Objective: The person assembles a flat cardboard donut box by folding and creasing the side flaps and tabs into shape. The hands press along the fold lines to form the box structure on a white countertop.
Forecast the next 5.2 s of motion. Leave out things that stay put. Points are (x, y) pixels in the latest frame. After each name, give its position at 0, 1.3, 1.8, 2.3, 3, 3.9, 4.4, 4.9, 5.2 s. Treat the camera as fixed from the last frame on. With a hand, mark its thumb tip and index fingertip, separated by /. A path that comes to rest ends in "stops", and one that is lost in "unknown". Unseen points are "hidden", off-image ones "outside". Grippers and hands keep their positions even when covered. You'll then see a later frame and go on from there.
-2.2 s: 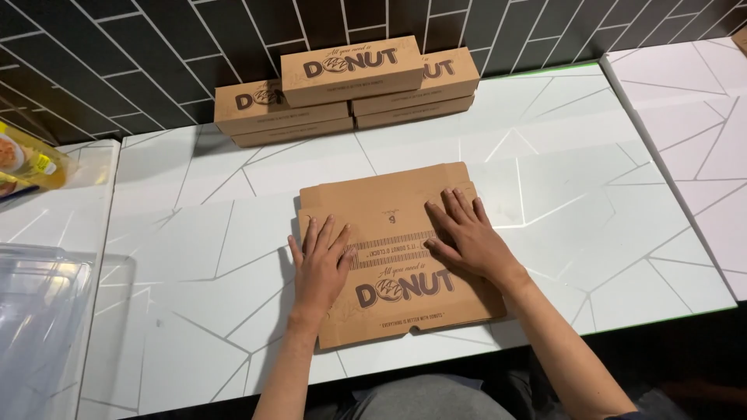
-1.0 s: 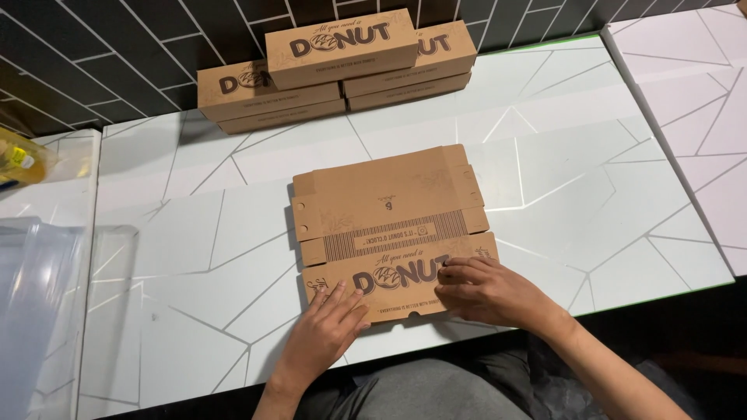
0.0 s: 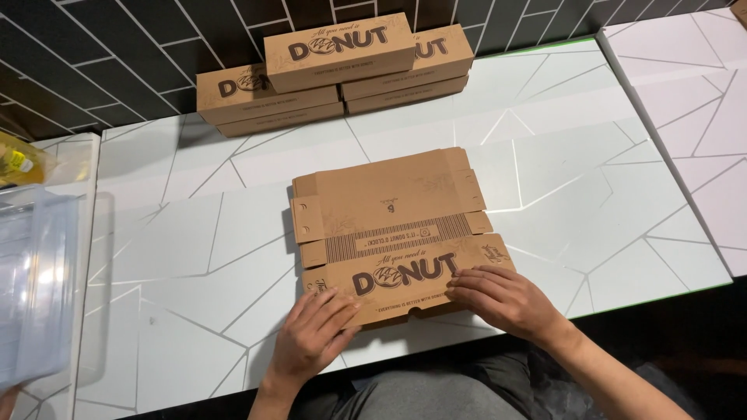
flat brown cardboard donut box blank: (396, 238) (390, 245) (391, 224) (405, 272) (389, 222) (388, 245) stops
left hand: (358, 326)/(356, 306) (330, 299)/(319, 270) (313, 275)/(308, 253) (319, 335)/(324, 313) (282, 198)/(283, 207) (344, 212)/(315, 188) (349, 216)/(325, 189) (370, 223)/(359, 194) (371, 222)/(359, 193)
right hand: (459, 300)/(451, 290) (485, 285)/(481, 273) (469, 243)/(472, 211) (497, 287)/(487, 267) (477, 160)/(486, 143) (408, 196)/(425, 162) (410, 204)/(424, 162) (405, 201)/(403, 165) (384, 176)/(376, 156)

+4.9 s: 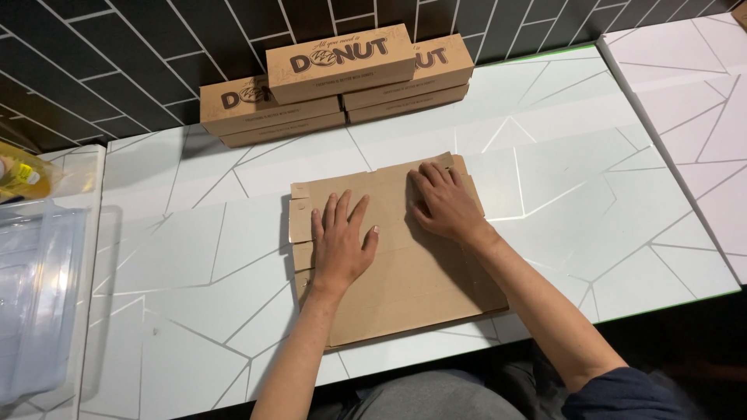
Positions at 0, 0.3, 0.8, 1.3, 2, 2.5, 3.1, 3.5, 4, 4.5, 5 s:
flat brown cardboard donut box blank: (393, 249) (392, 248) (392, 252) (392, 251) (396, 251) (395, 255) (398, 254) (397, 255) (399, 255) (405, 260) (404, 267)
left hand: (377, 229)/(366, 200) (378, 229)/(366, 200) (381, 228)/(368, 205) (377, 231)/(365, 181) (371, 234)/(368, 191) (348, 219)/(322, 198) (377, 224)/(367, 193) (376, 221)/(330, 195) (373, 225)/(370, 194) (382, 224)/(356, 193) (374, 233)/(367, 203)
right hand: (411, 207)/(409, 172) (390, 183)/(382, 163) (390, 188)/(391, 172) (396, 205)/(390, 189) (366, 222)/(371, 186) (414, 206)/(433, 178) (386, 220)/(378, 188) (439, 198)/(452, 169) (381, 229)/(375, 196) (431, 214)/(437, 183) (428, 224)/(434, 192)

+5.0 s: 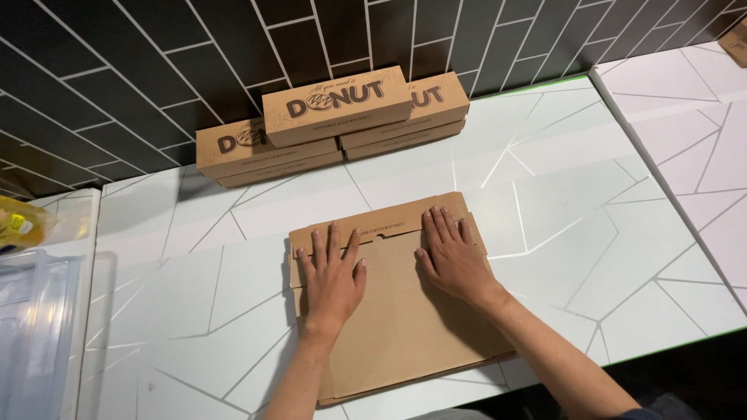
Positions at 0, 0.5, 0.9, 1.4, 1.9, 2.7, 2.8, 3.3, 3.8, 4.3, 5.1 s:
left hand: (363, 263)/(356, 232) (359, 265)/(363, 229) (368, 257)/(345, 230) (377, 259)/(370, 228) (358, 261)/(331, 234) (352, 257)/(333, 229) (355, 258)/(345, 225) (361, 254)/(352, 226) stops
right hand: (418, 251)/(424, 218) (377, 260)/(372, 226) (424, 236)/(434, 205) (380, 262)/(375, 229) (421, 241)/(426, 210) (379, 209)/(384, 189) (383, 219)/(382, 193) (395, 221)/(400, 202) (376, 210)/(380, 188) (494, 234)/(493, 235) (371, 264)/(371, 226)

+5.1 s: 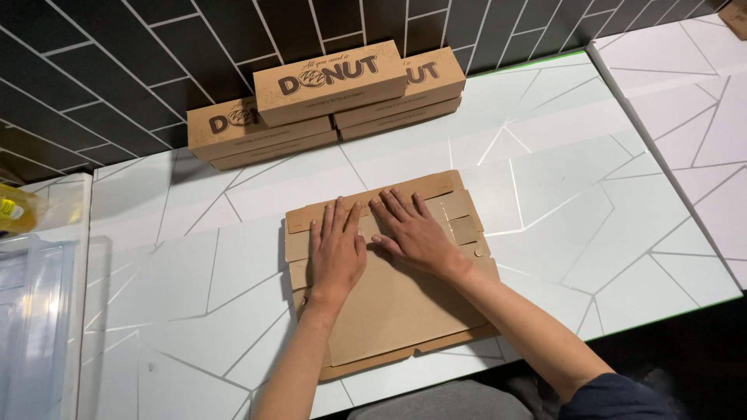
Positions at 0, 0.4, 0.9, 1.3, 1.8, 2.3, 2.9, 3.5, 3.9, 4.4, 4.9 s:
left hand: (360, 235)/(357, 206) (353, 237)/(327, 209) (364, 238)/(349, 208) (346, 236)/(307, 212) (361, 241)/(330, 195) (327, 253)/(341, 235) (375, 280)/(357, 246) (382, 264)/(367, 236) (381, 264)/(360, 228) (382, 262)/(382, 230) (360, 261)/(344, 230)
right hand: (373, 242)/(373, 205) (417, 216)/(455, 188) (397, 224)/(403, 190) (429, 214)/(446, 176) (410, 217)/(402, 187) (434, 231)/(416, 214) (417, 296)/(411, 242) (387, 262)/(380, 226) (388, 262)/(386, 221) (389, 263)/(384, 226) (432, 253)/(446, 216)

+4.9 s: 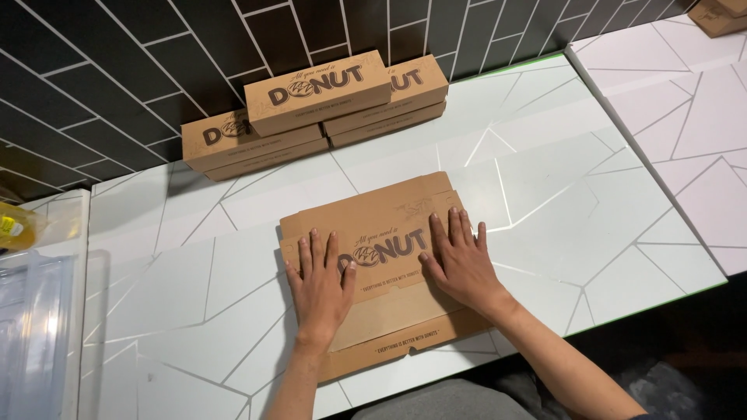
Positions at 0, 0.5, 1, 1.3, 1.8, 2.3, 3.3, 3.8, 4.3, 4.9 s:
left hand: (350, 265)/(334, 236) (370, 267)/(356, 238) (356, 259)/(345, 232) (365, 265)/(359, 234) (329, 267)/(314, 243) (340, 271)/(327, 242) (325, 276)/(311, 248) (373, 263)/(363, 232) (347, 267)/(325, 236) (324, 275)/(306, 248)
right hand: (421, 254)/(433, 218) (385, 266)/(379, 229) (393, 258)/(406, 218) (376, 266)/(377, 229) (401, 255)/(415, 218) (407, 255)/(407, 221) (432, 247)/(429, 211) (383, 264)/(379, 229) (405, 250)/(410, 213) (430, 247)/(435, 210)

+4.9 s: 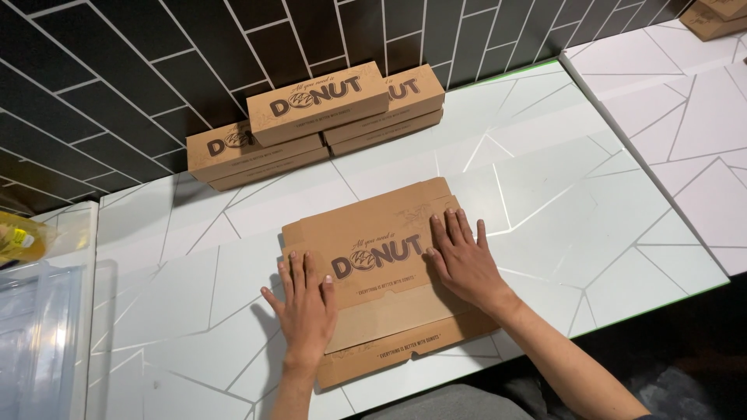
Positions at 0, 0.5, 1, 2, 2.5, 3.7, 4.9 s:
flat brown cardboard donut box blank: (390, 278) (388, 278) (389, 280) (388, 279) (390, 278) (389, 280) (384, 263)
left hand: (326, 281)/(308, 255) (357, 272)/(350, 243) (347, 271)/(335, 242) (373, 267)/(356, 239) (346, 272)/(326, 248) (367, 303)/(338, 240) (319, 255)/(321, 237)
right hand: (430, 251)/(434, 215) (393, 265)/(387, 231) (403, 256)/(402, 222) (381, 273)/(377, 238) (404, 248)/(411, 216) (416, 307)/(398, 224) (420, 231)/(411, 207)

